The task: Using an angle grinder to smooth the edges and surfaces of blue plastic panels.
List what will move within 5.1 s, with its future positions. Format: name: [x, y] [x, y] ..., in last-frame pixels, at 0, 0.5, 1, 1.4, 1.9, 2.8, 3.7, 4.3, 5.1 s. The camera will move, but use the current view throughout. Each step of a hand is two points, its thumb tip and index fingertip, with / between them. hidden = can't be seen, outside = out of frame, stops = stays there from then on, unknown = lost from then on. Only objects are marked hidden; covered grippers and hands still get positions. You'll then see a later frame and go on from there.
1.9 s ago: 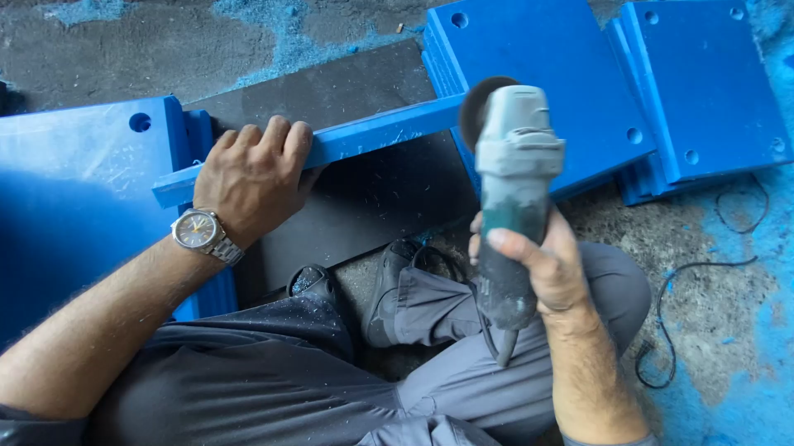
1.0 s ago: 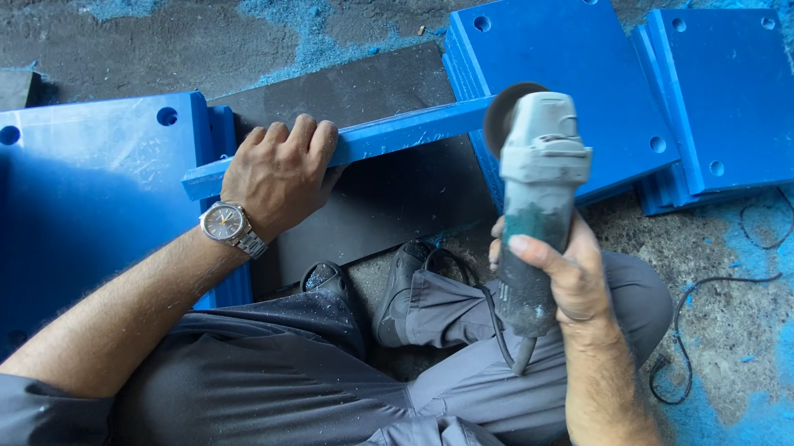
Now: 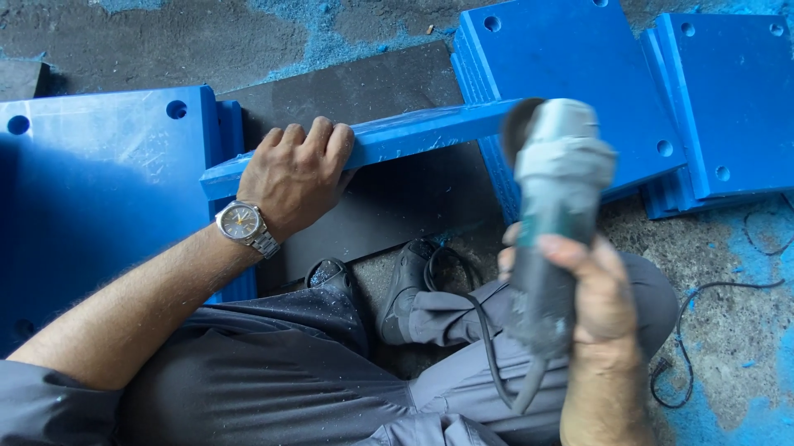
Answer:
gray and green angle grinder: [557, 217] [581, 186] [588, 181] [531, 193] [477, 191] [468, 198] [468, 187] [472, 185] [366, 204]
blue plastic panel: [378, 140] [376, 120] [377, 124] [377, 121] [367, 115] [376, 116] [378, 107] [393, 98] [410, 96]
left hand: [342, 163]/[335, 135] [334, 145]/[328, 103] [337, 147]/[328, 111] [317, 145]/[313, 108] [282, 159]/[260, 117] [284, 159]/[250, 122] [280, 150]/[240, 116] [282, 146]/[242, 113] [284, 148]/[251, 115]
right hand: [549, 242]/[528, 219] [568, 206]/[552, 185] [573, 200]/[556, 179] [517, 223]/[509, 191] [462, 226]/[461, 196] [446, 233]/[452, 195] [444, 220]/[446, 203] [447, 216]/[454, 192] [341, 248]/[359, 206]

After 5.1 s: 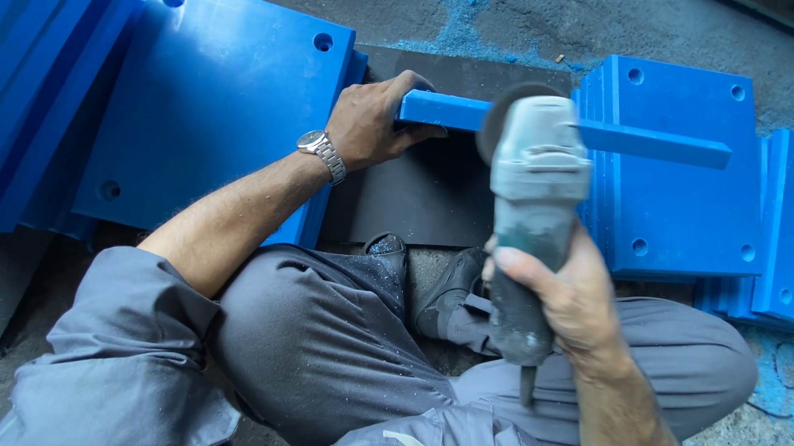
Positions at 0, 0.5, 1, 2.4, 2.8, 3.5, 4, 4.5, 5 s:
gray and green angle grinder: [533, 223] [524, 227] [492, 228] outside outside [761, 229] [737, 224] [776, 212] [776, 212]
blue plastic panel: [583, 135] [593, 132] [579, 135] [546, 155] [545, 127] [546, 93] [547, 97] [559, 102] [546, 113]
left hand: [433, 135]/[420, 93] [434, 129]/[420, 88] [429, 131]/[419, 90] [425, 154]/[421, 112] [438, 117]/[430, 55] [431, 66]/[446, 13] [435, 73]/[450, 18] [454, 83]/[463, 25] [446, 101]/[430, 55]
right hand: [501, 255]/[513, 220] [507, 256]/[516, 219] [495, 248]/[507, 212] [733, 290]/[671, 268] outside [646, 261]/[709, 232] [635, 255]/[687, 226] [690, 242]/[738, 231] [709, 132]/[718, 115]

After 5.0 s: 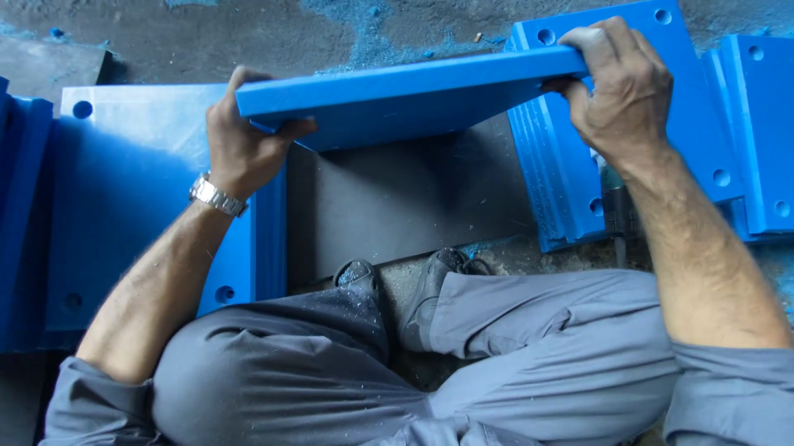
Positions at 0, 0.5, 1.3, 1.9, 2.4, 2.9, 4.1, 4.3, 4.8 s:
gray and green angle grinder: [613, 186] [613, 186] [613, 186] [613, 186] [613, 186] [613, 186] [678, 124] [649, 172] [631, 173]
blue plastic panel: [409, 102] [453, 83] [442, 79] [442, 91] [427, 118] [423, 119] [421, 110] [416, 124] [427, 124]
left hand: [314, 122]/[276, 87] [404, 86]/[379, 6] [335, 124]/[315, 97] [365, 117]/[360, 77] [385, 129]/[403, 104] [399, 139]/[399, 112] [365, 130]/[350, 93] [327, 155]/[292, 121] [333, 159]/[300, 120]
right hand: [578, 66]/[575, 48] [511, 82]/[529, 52] [508, 77]/[529, 46] [576, 88]/[597, 59] [593, 108]/[604, 75] [616, 194]/[669, 177] [666, 161]/[634, 136] [622, 196]/[614, 172] [600, 189]/[600, 176]

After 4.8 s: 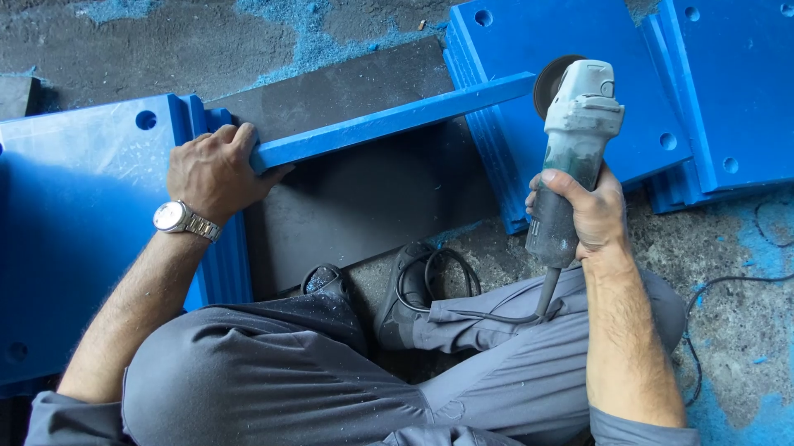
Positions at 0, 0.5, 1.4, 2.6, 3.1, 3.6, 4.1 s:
gray and green angle grinder: [572, 159] [531, 169] [557, 157] [574, 156] [444, 191] [422, 180] [440, 179]
left hand: [286, 173]/[246, 137] [289, 176]/[249, 141] [291, 176]/[251, 141] [294, 172]/[251, 143] [291, 173]/[252, 143] [276, 172]/[232, 158] [275, 170]/[229, 150]
right hand: [548, 176]/[550, 163] [508, 190]/[517, 165] [535, 171]/[535, 162] [556, 169]/[552, 161] [423, 220]/[436, 189] [397, 212]/[416, 185] [419, 199]/[432, 182]

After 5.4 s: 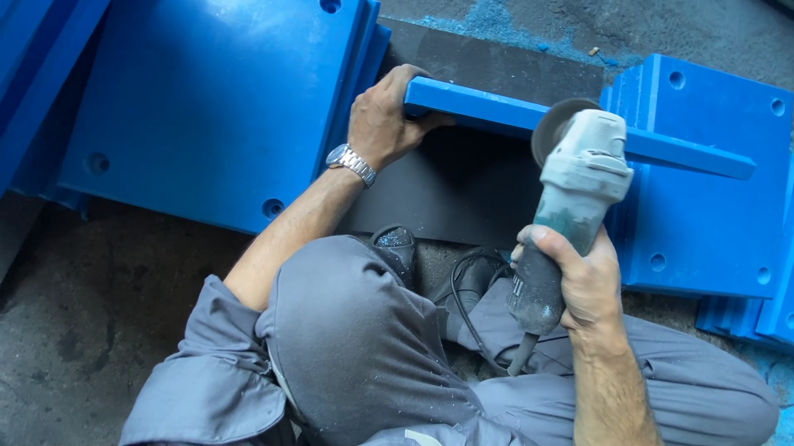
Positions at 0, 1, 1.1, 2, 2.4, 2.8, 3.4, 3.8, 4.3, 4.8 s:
gray and green angle grinder: [571, 213] [477, 194] [501, 205] [659, 247] [644, 244] [682, 252] outside [714, 253] [707, 253] [704, 250]
blue plastic panel: [540, 120] [568, 133] [572, 136] [572, 144] [571, 148] [552, 145] [552, 139] [539, 132] [532, 125] [538, 129]
left hand: [451, 120]/[424, 82] [430, 114]/[421, 81] [441, 118]/[421, 84] [446, 131]/[424, 96] [446, 128]/[432, 97] [437, 130]/[420, 95] [444, 121]/[428, 68] [432, 111]/[410, 76] [418, 104]/[398, 66] [428, 105]/[404, 71]
right hand: [533, 230]/[541, 211] [443, 221]/[462, 193] [472, 231]/[481, 210] [670, 247]/[631, 233] [650, 254]/[615, 235] [688, 262]/[646, 250] outside [676, 283]/[747, 261] [669, 281]/[732, 254] [679, 278]/[722, 252]

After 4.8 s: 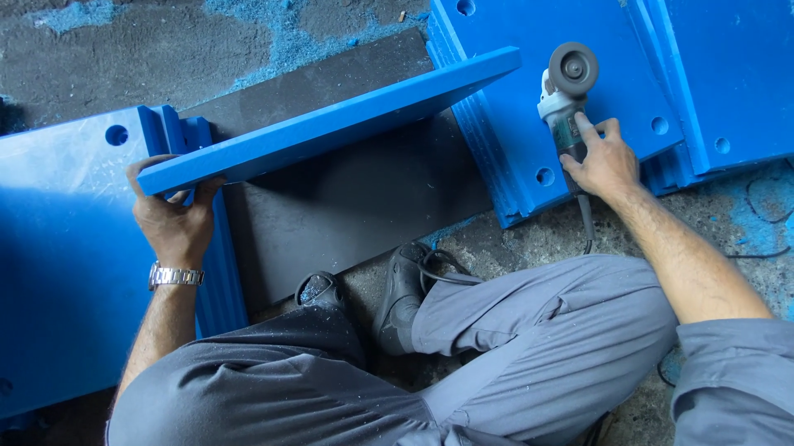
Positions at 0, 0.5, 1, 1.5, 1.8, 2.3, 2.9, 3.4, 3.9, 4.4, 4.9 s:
gray and green angle grinder: [567, 124] [551, 122] [551, 122] [551, 122] [551, 122] [551, 122] [551, 122] [551, 122] [547, 109] [575, 61] [593, 207]
blue plastic panel: [335, 128] [348, 129] [335, 122] [267, 118] [315, 105] [350, 111] [362, 104] [354, 107] [363, 110] [364, 108] [383, 135]
left hand: [218, 175]/[166, 166] [233, 182]/[185, 165] [233, 168]/[180, 139] [353, 116]/[322, 44] [244, 142]/[203, 104] [299, 149]/[274, 112] [316, 123]/[316, 91] [334, 134]/[317, 97] [328, 136]/[327, 95] [317, 129]/[320, 94] [286, 196]/[265, 161]
right hand: [563, 162]/[582, 116] [403, 154]/[396, 98] [382, 128]/[394, 98] [372, 107]/[401, 67] [387, 100]/[419, 66] [444, 87]/[463, 64] [458, 87]/[471, 57] [558, 154]/[601, 160] [526, 140]/[576, 116] [567, 84]/[564, 78] [589, 226]/[560, 189]

